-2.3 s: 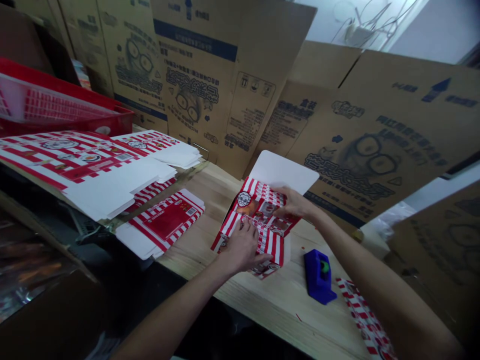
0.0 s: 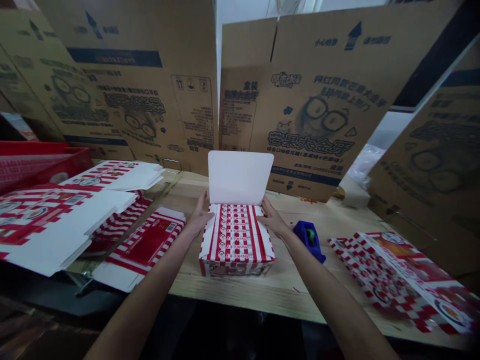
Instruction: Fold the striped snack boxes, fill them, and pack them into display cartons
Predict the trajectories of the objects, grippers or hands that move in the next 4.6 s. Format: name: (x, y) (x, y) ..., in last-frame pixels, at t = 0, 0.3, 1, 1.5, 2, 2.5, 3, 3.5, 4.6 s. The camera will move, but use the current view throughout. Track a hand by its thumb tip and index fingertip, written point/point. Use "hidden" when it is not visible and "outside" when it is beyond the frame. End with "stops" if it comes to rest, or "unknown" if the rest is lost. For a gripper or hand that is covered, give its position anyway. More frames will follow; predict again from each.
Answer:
left hand: (217, 211)/(207, 193) (214, 211)/(218, 210) (227, 267)/(229, 237) (228, 267)/(228, 240) (222, 260)/(227, 241) (217, 252)/(224, 239) (222, 253)/(225, 239) (214, 257)/(221, 241) (234, 264)/(240, 248)
right hand: (254, 216)/(258, 195) (261, 218)/(258, 213) (252, 267)/(246, 238) (253, 267)/(247, 238) (252, 262)/(245, 244) (262, 254)/(252, 243) (267, 241)/(258, 232) (266, 253)/(256, 242) (264, 263)/(259, 254)

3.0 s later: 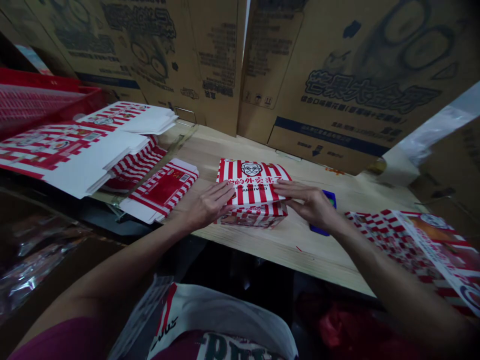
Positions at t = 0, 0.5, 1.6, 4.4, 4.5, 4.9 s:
left hand: (231, 206)/(235, 193) (223, 208)/(232, 195) (241, 217)/(250, 203) (233, 211)/(238, 208) stops
right hand: (281, 200)/(272, 190) (277, 211)/(268, 200) (273, 220)/(270, 211) (335, 218)/(331, 223) stops

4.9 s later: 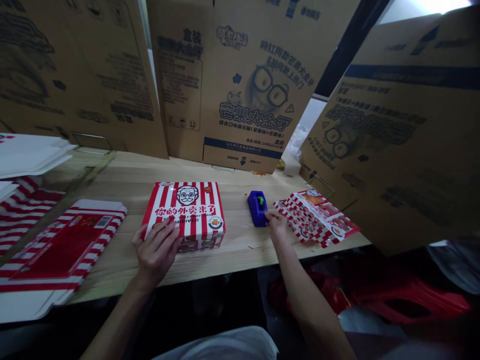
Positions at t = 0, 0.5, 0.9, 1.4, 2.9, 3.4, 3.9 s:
red-and-white striped display carton with lid: (185, 214) (185, 215) (186, 217) (185, 218) (185, 215) (226, 240) outside
left hand: (178, 236)/(182, 230) (179, 236)/(181, 230) (180, 235)/(182, 230) (180, 237)/(183, 229) (155, 236)/(131, 215) unknown

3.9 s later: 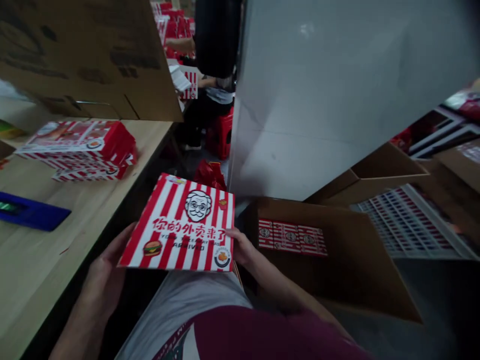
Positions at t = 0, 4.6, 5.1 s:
right hand: (224, 233)/(217, 224) (134, 299)/(133, 303) (138, 295)/(138, 297)

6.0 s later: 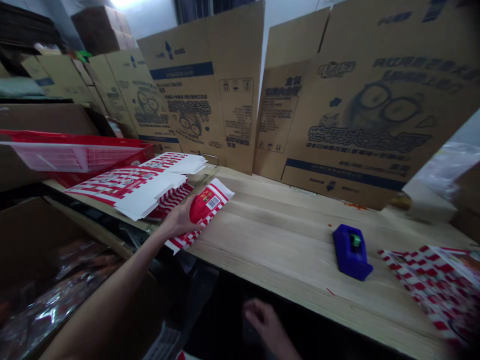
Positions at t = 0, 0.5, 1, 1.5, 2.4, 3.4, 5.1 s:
red striped snack box with barcode: (203, 208) (264, 273) (289, 297) (279, 342) (278, 352) (282, 358) outside
left hand: (203, 227)/(197, 196) (256, 282)/(248, 243) (270, 305)/(271, 302) (271, 285)/(264, 259) (270, 284)/(268, 281) (272, 291)/(269, 298) (278, 290)/(275, 293)
right hand: (247, 310)/(246, 308) (277, 281)/(273, 269) (310, 292)/(304, 286) (313, 320)/(312, 295) (312, 305)/(307, 301) (312, 314)/(312, 316) unknown

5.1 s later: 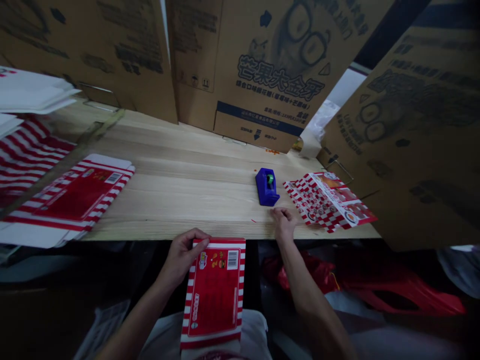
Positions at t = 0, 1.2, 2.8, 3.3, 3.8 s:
red striped snack box with barcode: (215, 292) (217, 289) (91, 191) stops
left hand: (211, 239)/(209, 242) (201, 243)/(202, 239) outside outside outside

